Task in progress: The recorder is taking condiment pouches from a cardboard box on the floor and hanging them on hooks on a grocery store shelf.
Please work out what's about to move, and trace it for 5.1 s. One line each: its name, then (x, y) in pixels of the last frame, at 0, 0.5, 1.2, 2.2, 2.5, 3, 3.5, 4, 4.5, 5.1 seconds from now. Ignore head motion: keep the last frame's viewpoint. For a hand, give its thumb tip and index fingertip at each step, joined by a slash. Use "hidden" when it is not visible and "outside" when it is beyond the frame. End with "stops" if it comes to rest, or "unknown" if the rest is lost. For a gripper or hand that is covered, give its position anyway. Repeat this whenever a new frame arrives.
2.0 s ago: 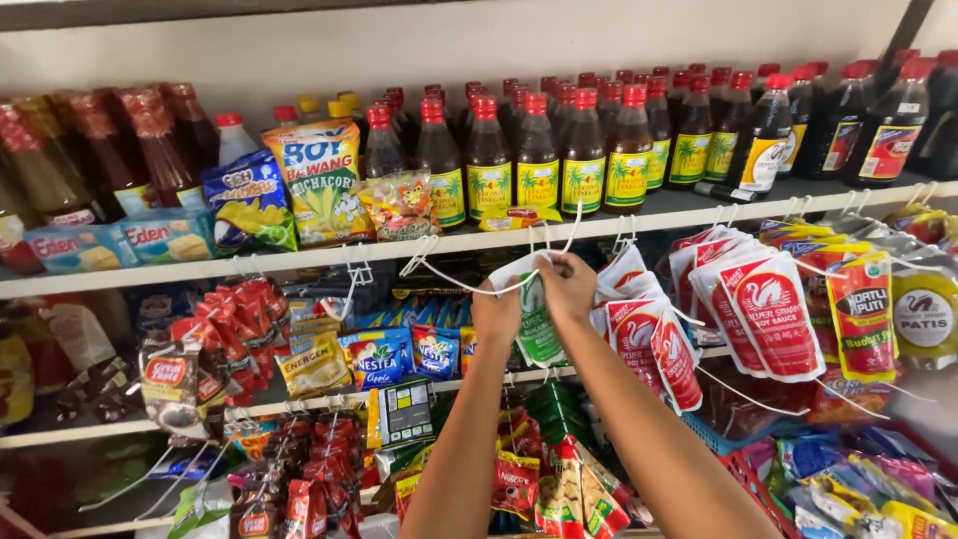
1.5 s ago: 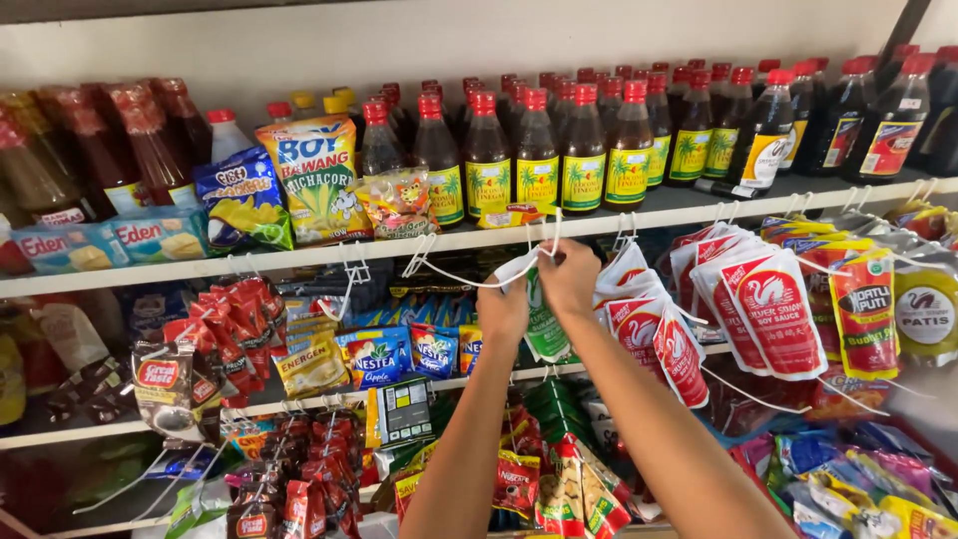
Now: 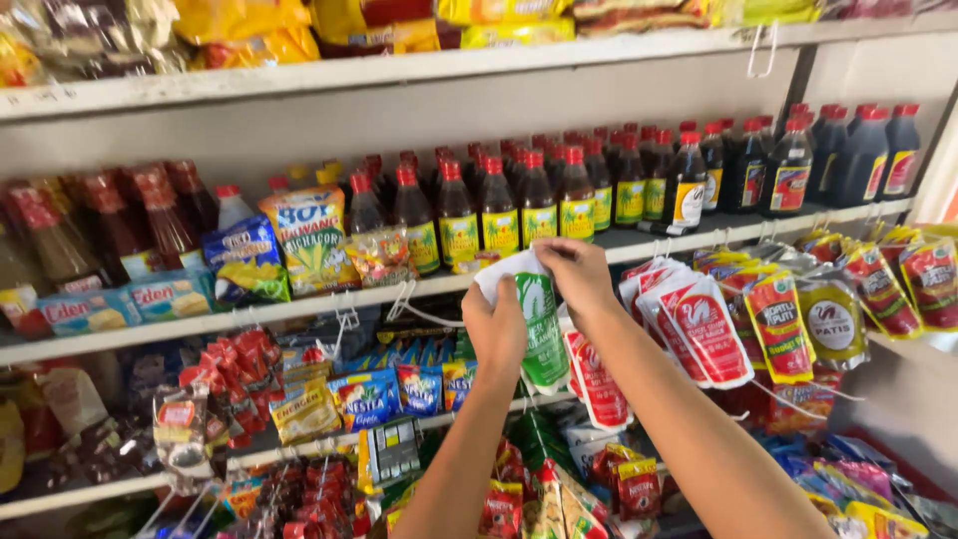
green and white Silver Swan pouch: (536, 323) (545, 348) outside outside stops
red Silver Swan soy sauce pouch: (625, 359) (625, 359) (625, 359) (625, 359) (625, 359) (625, 359) (714, 396) (760, 470) outside outside
left hand: (506, 277)/(509, 273) (502, 311)/(511, 306) outside outside outside (638, 395)/(618, 374) (648, 371)/(645, 373) (672, 455)/(669, 438) outside outside
right hand: (539, 251)/(534, 244) (573, 284)/(559, 277) unknown

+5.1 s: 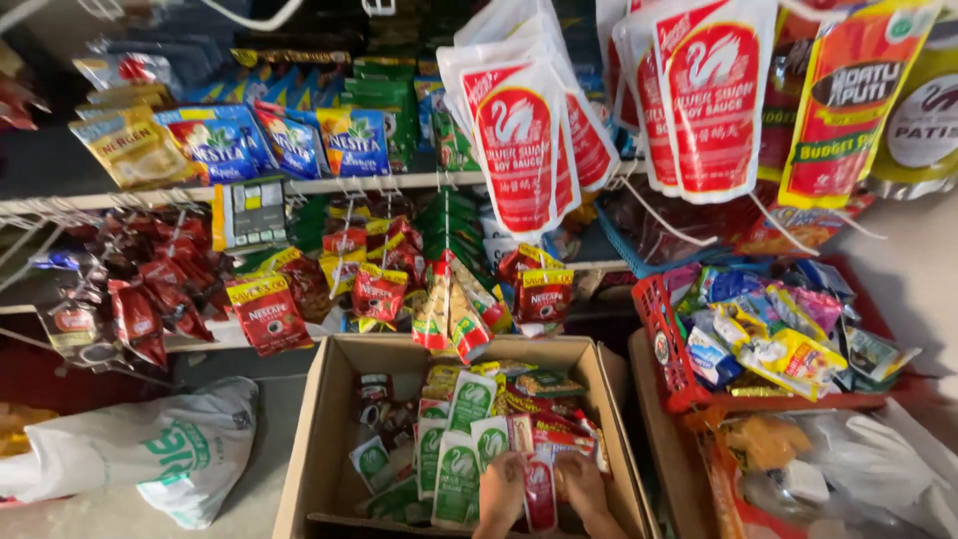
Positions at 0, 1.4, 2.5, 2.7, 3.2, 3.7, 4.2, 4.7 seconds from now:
red Silver Swan soy sauce pouch: (516, 142) (558, 232) (552, 480) (552, 482) hidden hidden hidden hidden
red Silver Swan soy sauce pouch: hidden hidden (531, 131) (531, 131) (531, 131) (531, 131) (542, 147) (568, 190)
left hand: (521, 455)/(519, 452) (544, 228)/(546, 210) (550, 449)/(545, 442) (537, 459)/(533, 458) (565, 423)/(563, 409) (596, 236)/(520, 174) (538, 145)/(477, 104) (537, 176)/(551, 164)
right hand: (559, 455)/(554, 453) (583, 218)/(588, 195) (570, 450)/(574, 452) (567, 462)/(567, 457) (570, 408)/(566, 401) (602, 215)/(618, 175) (571, 132)/(606, 63) (615, 138)/(610, 123)

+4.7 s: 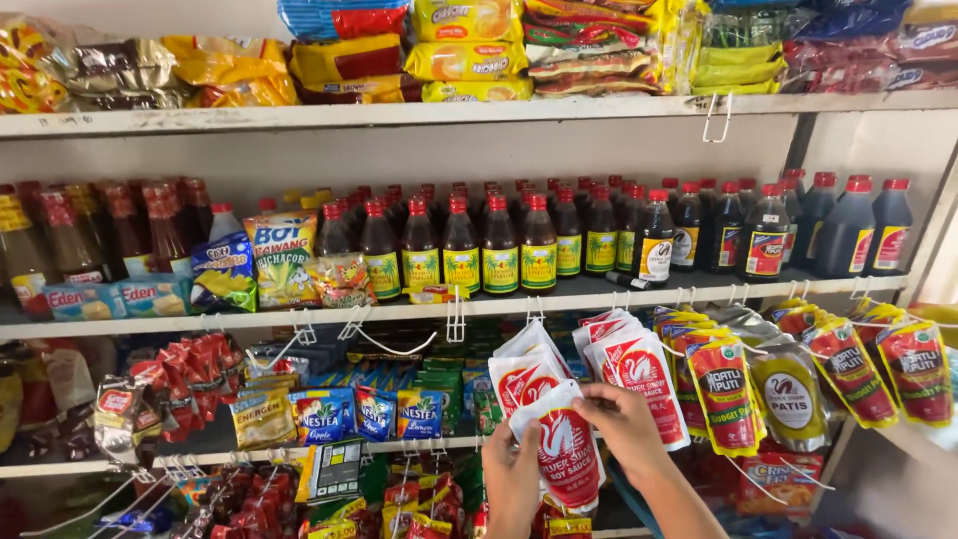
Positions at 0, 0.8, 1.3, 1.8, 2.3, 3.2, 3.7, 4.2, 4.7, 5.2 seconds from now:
red Silver Swan soy sauce pouch: (564, 449) outside outside outside hidden hidden hidden hidden hidden hidden
red Silver Swan soy sauce pouch: hidden (546, 410) (546, 410) (546, 410) (546, 410) (566, 440) (584, 494) outside outside outside
left hand: (536, 425)/(543, 419) outside outside outside outside (549, 417)/(552, 411) (567, 491)/(569, 468) outside outside outside
right hand: (577, 405)/(574, 398) outside outside outside outside/(572, 531) (568, 407)/(571, 395) (602, 479)/(598, 453) outside outside outside

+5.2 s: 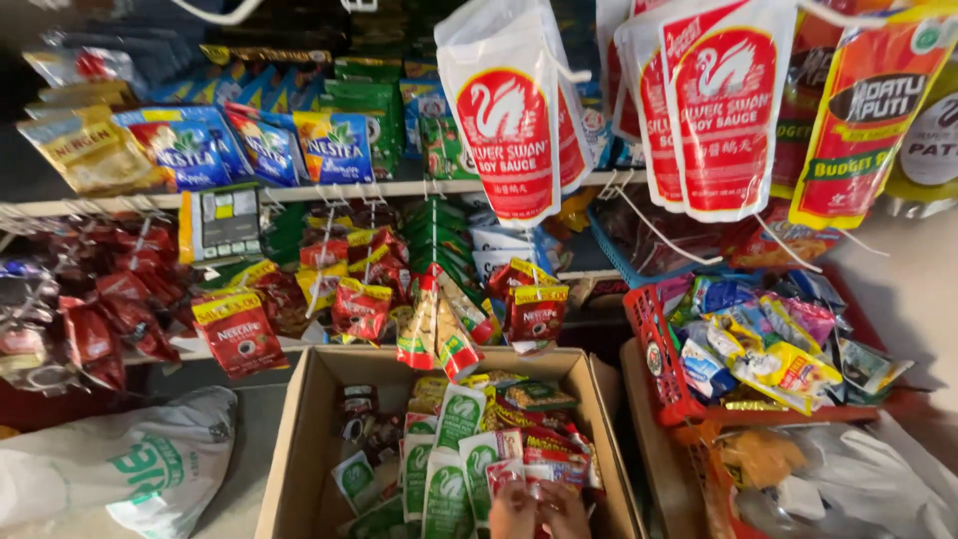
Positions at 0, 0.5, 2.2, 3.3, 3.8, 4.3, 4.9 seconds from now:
red Silver Swan soy sauce pouch: (504, 135) (504, 135) (540, 392) (529, 496) hidden hidden hidden
red Silver Swan soy sauce pouch: hidden hidden (532, 140) (532, 140) (532, 140) (542, 210) (587, 278)
left hand: (533, 486)/(517, 471) (569, 365)/(553, 342) unknown
right hand: (540, 502)/(539, 478) (594, 362)/(606, 327) (574, 417)/(566, 408) (551, 503)/(551, 483) (596, 305)/(610, 268) (569, 196)/(573, 178) (650, 281)/(629, 265)

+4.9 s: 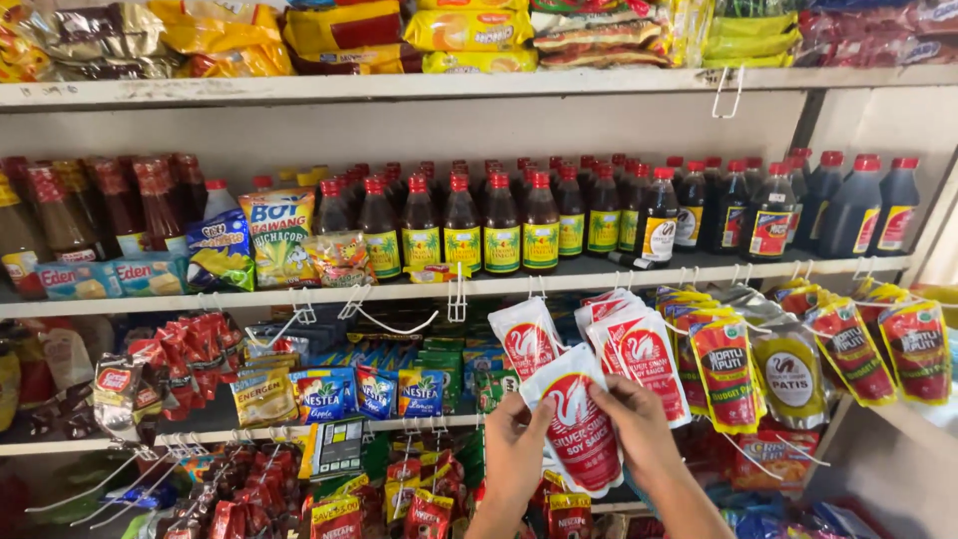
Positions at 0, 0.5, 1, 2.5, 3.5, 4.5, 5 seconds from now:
red Silver Swan soy sauce pouch: (576, 424) outside outside hidden hidden (570, 532) (570, 532)
red Silver Swan soy sauce pouch: (528, 344) (528, 344) (528, 344) (540, 357) (577, 415) outside outside
left hand: (550, 406)/(553, 409) outside outside (523, 360)/(498, 351) (552, 398)/(556, 392) outside outside
right hand: (595, 394)/(586, 390) outside outside (558, 365)/(575, 337) (595, 394)/(589, 384) outside outside

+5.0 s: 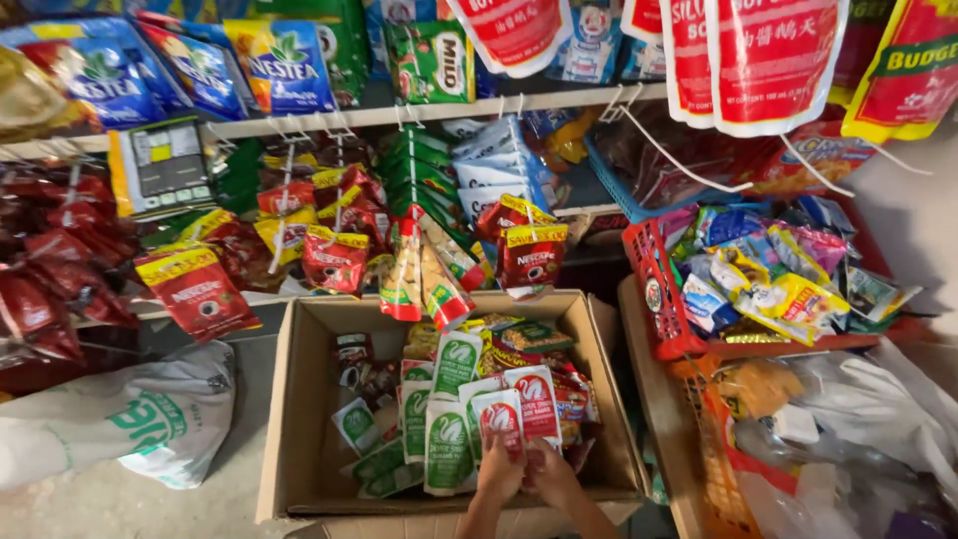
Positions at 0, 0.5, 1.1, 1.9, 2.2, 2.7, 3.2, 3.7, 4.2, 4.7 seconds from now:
red Silver Swan soy sauce pouch: (501, 427) hidden hidden hidden hidden hidden hidden (494, 380) hidden hidden
red Silver Swan soy sauce pouch: (512, 27) (512, 27) (512, 27) (513, 76) (532, 124) (559, 276) (534, 402) (526, 393) (513, 401) hidden
left hand: (526, 447)/(490, 415) (514, 406)/(513, 391) (468, 47)/(465, 35) (445, 38)/(463, 36) (454, 118)/(466, 94) (504, 285)/(525, 253) (516, 382)/(518, 379) (507, 403)/(498, 384) (524, 408)/(527, 395) (459, 159)/(451, 137)
right hand: (519, 469)/(521, 435) (520, 386)/(519, 369) (574, 65)/outside (542, 54)/(546, 27) (570, 122)/(567, 92) (617, 282)/(606, 251) (554, 394)/(553, 385) (523, 410)/(542, 382) (529, 369)/(532, 357) (568, 128)/(576, 94)

